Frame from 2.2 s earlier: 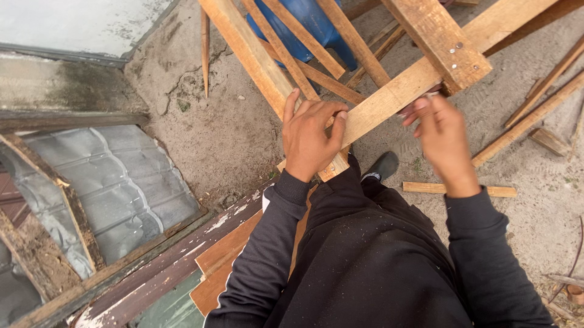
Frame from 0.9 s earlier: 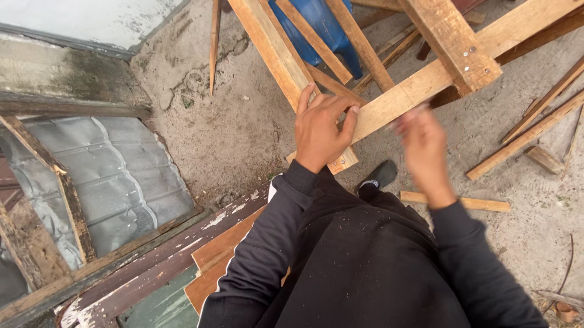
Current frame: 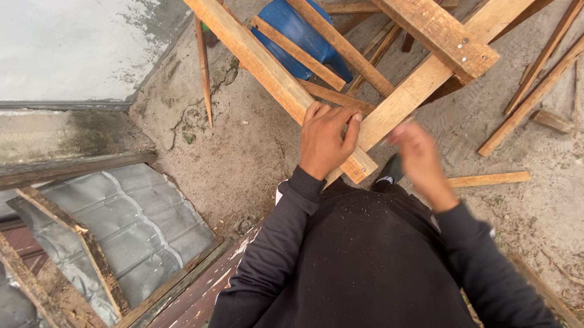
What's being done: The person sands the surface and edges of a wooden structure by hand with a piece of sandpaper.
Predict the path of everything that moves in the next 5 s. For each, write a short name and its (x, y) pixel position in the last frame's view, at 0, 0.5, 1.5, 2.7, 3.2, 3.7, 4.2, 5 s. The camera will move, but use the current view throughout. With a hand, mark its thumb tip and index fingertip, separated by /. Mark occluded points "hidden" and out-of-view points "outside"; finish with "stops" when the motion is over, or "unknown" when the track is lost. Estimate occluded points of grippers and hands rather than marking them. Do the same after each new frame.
folded reddish-brown sandpaper: (398, 130) (373, 154) (413, 117) (428, 117) (415, 124) (391, 144) (381, 158) (442, 113)
left hand: (356, 118)/(356, 117) (355, 123)/(354, 121) (357, 121)/(356, 118) (363, 125)/(363, 121) (361, 123)/(360, 120) (361, 122)/(359, 119) (366, 124)/(365, 120) (373, 127)/(377, 121)
right hand: (397, 132)/(389, 142) (375, 153)/(367, 162) (417, 111)/(404, 126) (436, 111)/(422, 123) (411, 127)/(401, 137) (391, 143)/(384, 151) (385, 155)/(381, 163) (443, 108)/(434, 122)

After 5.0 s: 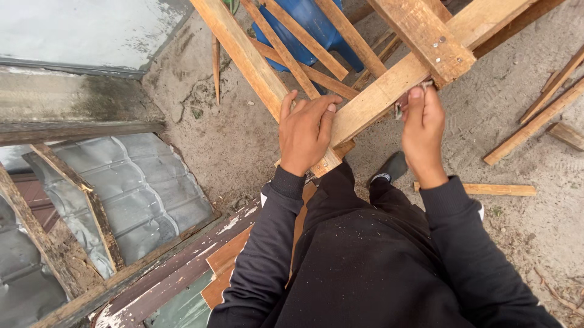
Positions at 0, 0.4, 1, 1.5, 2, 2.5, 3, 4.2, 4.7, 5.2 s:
folded reddish-brown sandpaper: (407, 98) (409, 101) (367, 61) (362, 83) (355, 106) (355, 98) (355, 90) hidden hidden hidden
left hand: (328, 108)/(335, 103) (330, 107)/(336, 103) (312, 48)/(318, 48) (310, 44)/(313, 42) (308, 42)/(312, 40) (308, 43)/(312, 39) (310, 46)/(314, 41) (321, 61)/(327, 52) (319, 53)/(319, 51) (322, 45)/(322, 40)
right hand: (408, 93)/(399, 108) (407, 100)/(401, 111) (365, 67)/(365, 61) (356, 91)/(358, 89) (368, 95)/(365, 99) (370, 96)/(375, 100) (369, 83)/(358, 85) (365, 73)/(362, 75) (380, 75)/(370, 79) (375, 84)/(361, 84)

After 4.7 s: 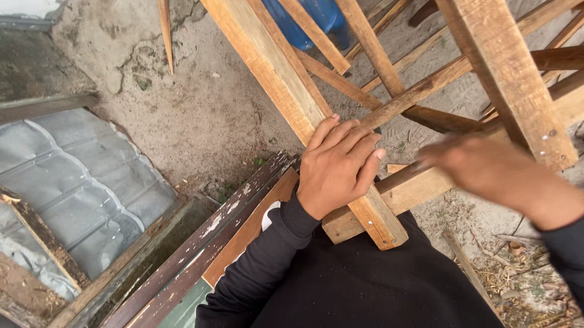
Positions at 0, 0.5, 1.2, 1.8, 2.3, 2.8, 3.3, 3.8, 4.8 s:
folded reddish-brown sandpaper: hidden hidden (395, 181) hidden hidden hidden (422, 162) hidden hidden
left hand: (381, 150)/(375, 137) (388, 144)/(384, 129) (392, 143)/(390, 127) (396, 143)/(393, 127) (397, 143)/(395, 129) (399, 142)/(398, 128) (402, 142)/(399, 128) (402, 147)/(401, 134) (398, 144)/(396, 131)
right hand: (434, 158)/(417, 154) (427, 169)/(407, 162) (408, 185)/(394, 177) (430, 184)/(412, 179) (446, 156)/(429, 153) (444, 180)/(434, 181) (457, 170)/(438, 167) (453, 154)/(437, 149) (458, 156)/(449, 152)

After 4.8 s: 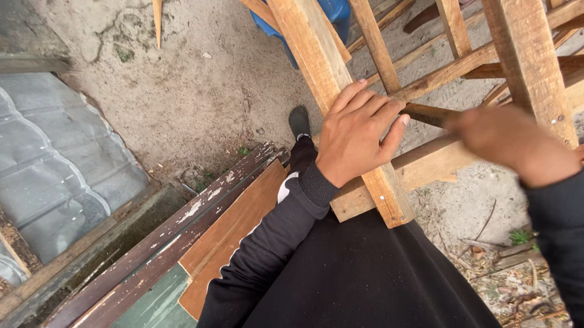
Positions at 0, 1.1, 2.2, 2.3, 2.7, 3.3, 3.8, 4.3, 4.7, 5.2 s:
folded reddish-brown sandpaper: hidden (464, 123) (478, 148) (442, 164) (438, 143) (480, 130) (442, 147) (424, 164) (408, 198) (411, 206)
left hand: (403, 118)/(401, 106) (408, 103)/(406, 90) (413, 145)/(408, 136) (411, 142)/(406, 137) (409, 144)/(402, 134) (391, 157)/(383, 150) (404, 151)/(387, 152) (396, 159)/(387, 150) (374, 163)/(371, 148) (373, 153)/(371, 129)
right hand: (455, 139)/(445, 136) (475, 120)/(467, 120) (478, 177)/(467, 161) (439, 196)/(428, 185) (429, 182)/(419, 173) (448, 157)/(447, 144) (427, 182)/(425, 157) (398, 200)/(404, 181) (376, 217)/(389, 206) (375, 215)/(410, 204)

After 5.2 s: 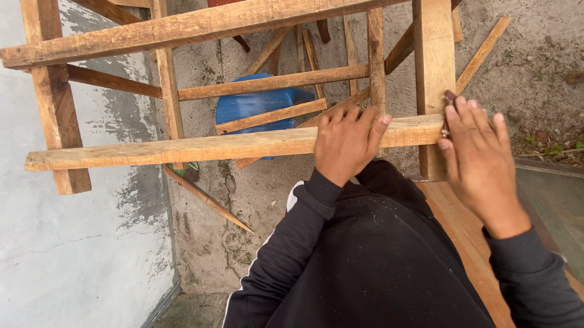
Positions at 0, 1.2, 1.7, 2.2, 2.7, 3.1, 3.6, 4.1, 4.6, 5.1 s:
folded reddish-brown sandpaper: (449, 108) hidden hidden hidden hidden hidden hidden hidden (396, 134) (334, 140)
left hand: (386, 120)/(373, 111) (370, 109)/(368, 104) (302, 119)/(299, 111) (270, 121)/(270, 120) (263, 116)/(266, 115) (263, 117)/(264, 116) (265, 114)/(264, 113) stops
right hand: (440, 138)/(449, 107) (376, 144)/(385, 99) (329, 155)/(337, 114) (296, 154)/(306, 115) (311, 146)/(324, 109) (319, 135)/(323, 102) (347, 125)/(361, 89) (364, 138)/(363, 105) (384, 157)/(364, 102) (326, 157)/(306, 101)

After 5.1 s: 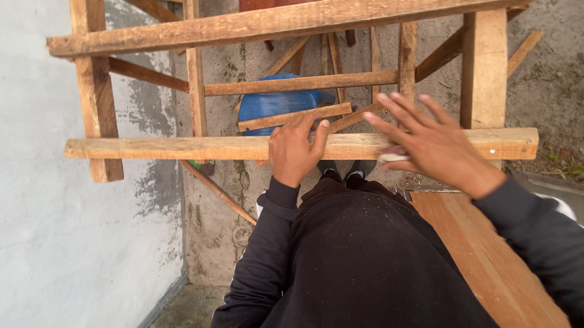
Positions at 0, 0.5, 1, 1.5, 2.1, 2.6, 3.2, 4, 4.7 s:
folded reddish-brown sandpaper: (394, 154) (367, 156) (342, 158) (310, 159) (297, 158) (274, 149) (263, 159) (260, 156) (257, 153)
left hand: (324, 122)/(317, 121) (307, 125)/(307, 121) (265, 139)/(273, 133) (232, 134)/(237, 129) (216, 122)/(223, 122) (219, 124)/(224, 125) (218, 122)/(223, 122) (221, 122)/(227, 124) (168, 128)/(174, 121)
right hand: (382, 170)/(369, 113) (358, 174)/(344, 121) (332, 175)/(321, 118) (299, 178)/(292, 122) (287, 176)/(278, 119) (266, 165)/(268, 131) (261, 170)/(252, 133) (259, 166)/(247, 124) (257, 166)/(238, 125)

